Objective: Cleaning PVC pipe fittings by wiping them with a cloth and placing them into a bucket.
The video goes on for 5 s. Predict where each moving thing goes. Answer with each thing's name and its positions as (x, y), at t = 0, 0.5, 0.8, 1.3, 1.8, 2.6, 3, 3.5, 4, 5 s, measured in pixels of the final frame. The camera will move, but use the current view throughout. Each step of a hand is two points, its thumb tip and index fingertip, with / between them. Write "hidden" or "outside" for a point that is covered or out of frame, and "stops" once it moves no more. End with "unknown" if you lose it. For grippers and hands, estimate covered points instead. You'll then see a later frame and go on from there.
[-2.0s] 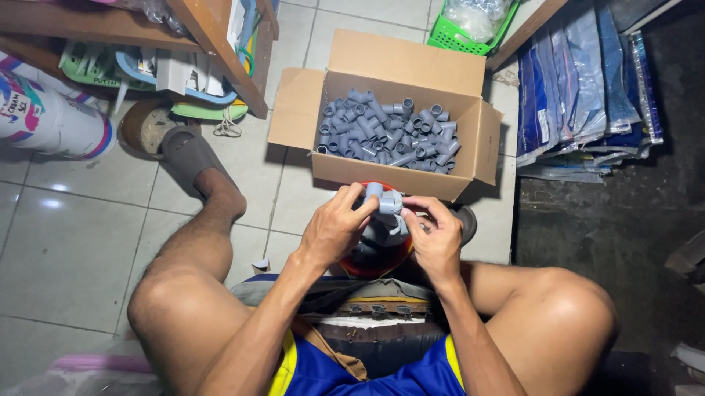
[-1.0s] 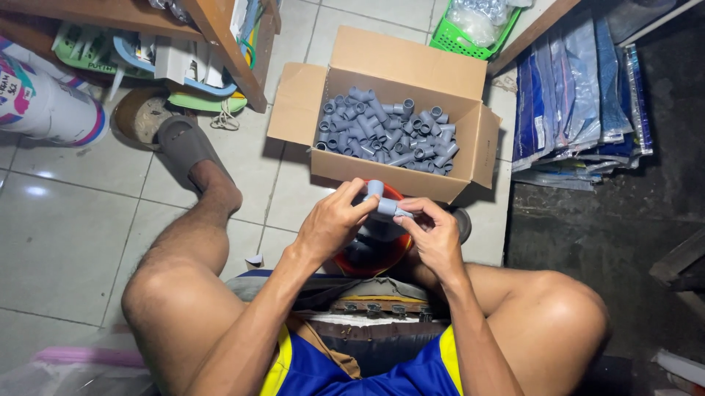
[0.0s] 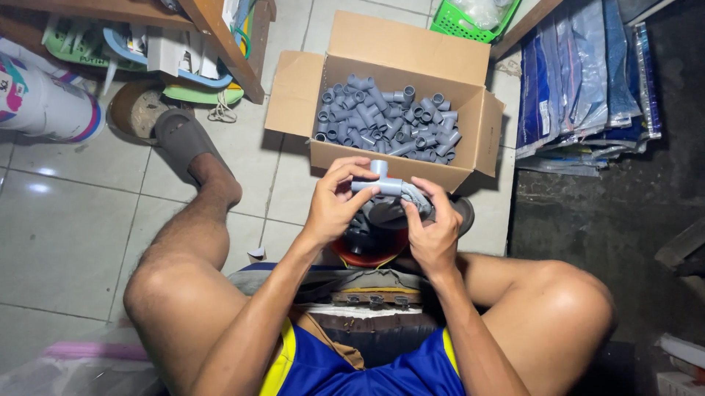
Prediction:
gray PVC tee fitting: (378, 183) (386, 194) (384, 198) (338, 164) (370, 180) (370, 185) (377, 190) (380, 188) (388, 186) (381, 187)
left hand: (376, 188)/(377, 174) (375, 199)/(393, 177) (375, 203)/(389, 180) (348, 176)/(339, 158) (381, 197)/(372, 158) (390, 202)/(371, 165) (377, 204)/(371, 171) (384, 204)/(373, 180) (386, 200)/(381, 176) (377, 200)/(371, 173)
right hand: (404, 201)/(411, 178) (409, 197)/(399, 194) (393, 209)/(399, 190) (432, 191)/(425, 181) (415, 199)/(416, 194) (390, 209)/(392, 197) (392, 202)/(403, 185) (401, 202)/(429, 184) (409, 197)/(415, 188) (396, 205)/(405, 195)

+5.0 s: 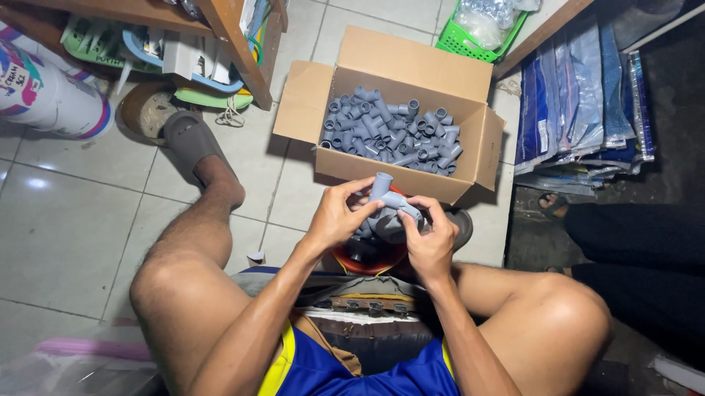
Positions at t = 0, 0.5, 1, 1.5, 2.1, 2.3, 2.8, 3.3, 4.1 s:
gray PVC tee fitting: (384, 195) (383, 197) (386, 189) (390, 205) (366, 177) (374, 182) (378, 194) (379, 198) (384, 195)
light gray cloth: (397, 223) (407, 217) (396, 221) (397, 230) (410, 216) (399, 219) (391, 230) (387, 232) (392, 225)
left hand: (380, 207)/(375, 181) (379, 201)/(377, 189) (386, 201)/(381, 177) (385, 215)/(390, 202) (375, 184)/(363, 164) (382, 191)/(369, 173) (382, 203)/(376, 182) (383, 209)/(381, 186) (387, 203)/(380, 182)
right hand: (399, 213)/(408, 204) (392, 211)/(405, 189) (404, 206)/(410, 196) (409, 209)/(403, 203) (425, 202)/(419, 183) (406, 209)/(403, 194) (397, 216)/(399, 212) (397, 221)/(402, 216) (405, 211)/(409, 206)

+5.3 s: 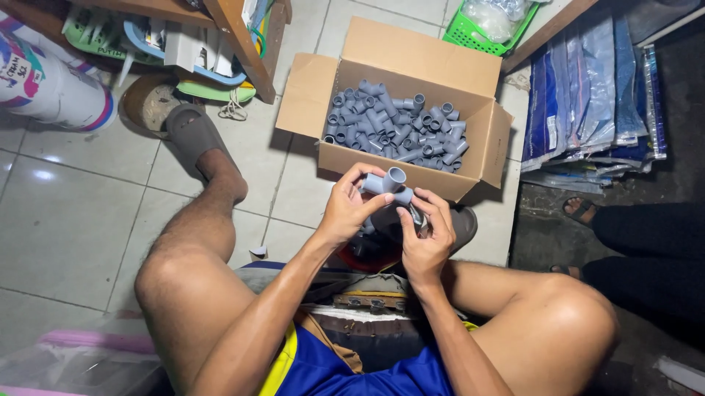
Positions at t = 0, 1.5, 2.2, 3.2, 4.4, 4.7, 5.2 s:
gray PVC tee fitting: (389, 186) (376, 178) (383, 190) (380, 190) (383, 195) (377, 192) (375, 193)
light gray cloth: (408, 219) (395, 215) (409, 215) (406, 218) (399, 220) (398, 219) (385, 233)
left hand: (399, 197)/(389, 172) (375, 179)/(361, 155) (383, 191)/(371, 168) (380, 190)/(364, 169) (385, 198)/(368, 175) (376, 191)/(362, 170) (381, 203)/(376, 165)
right hand: (398, 206)/(411, 198) (398, 207)/(400, 193) (400, 208)/(407, 196) (399, 207)/(405, 203) (406, 205)/(413, 203) (379, 216)/(398, 200) (389, 217)/(385, 209)

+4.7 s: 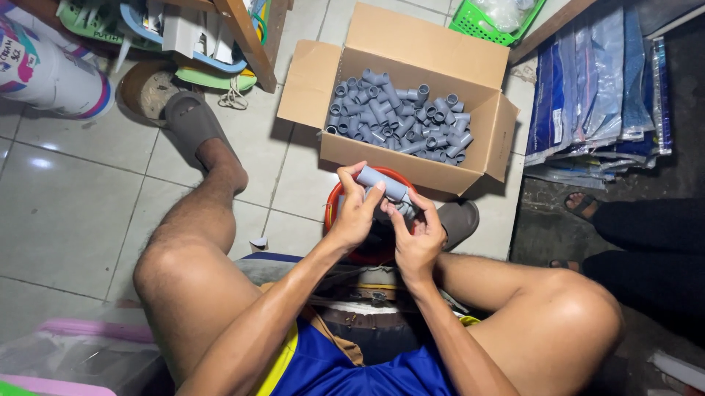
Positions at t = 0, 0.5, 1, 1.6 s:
gray PVC tee fitting: (381, 185) (379, 186) (391, 180) (382, 168)
light gray cloth: (402, 212) (389, 226) (397, 211) (424, 187)
left hand: (380, 184)/(366, 163) (386, 197)/(381, 158) (393, 188)/(391, 160) (386, 179)/(372, 156)
right hand: (383, 209)/(403, 193) (394, 210)/(390, 202) (407, 206)/(411, 193) (430, 192)/(441, 173)

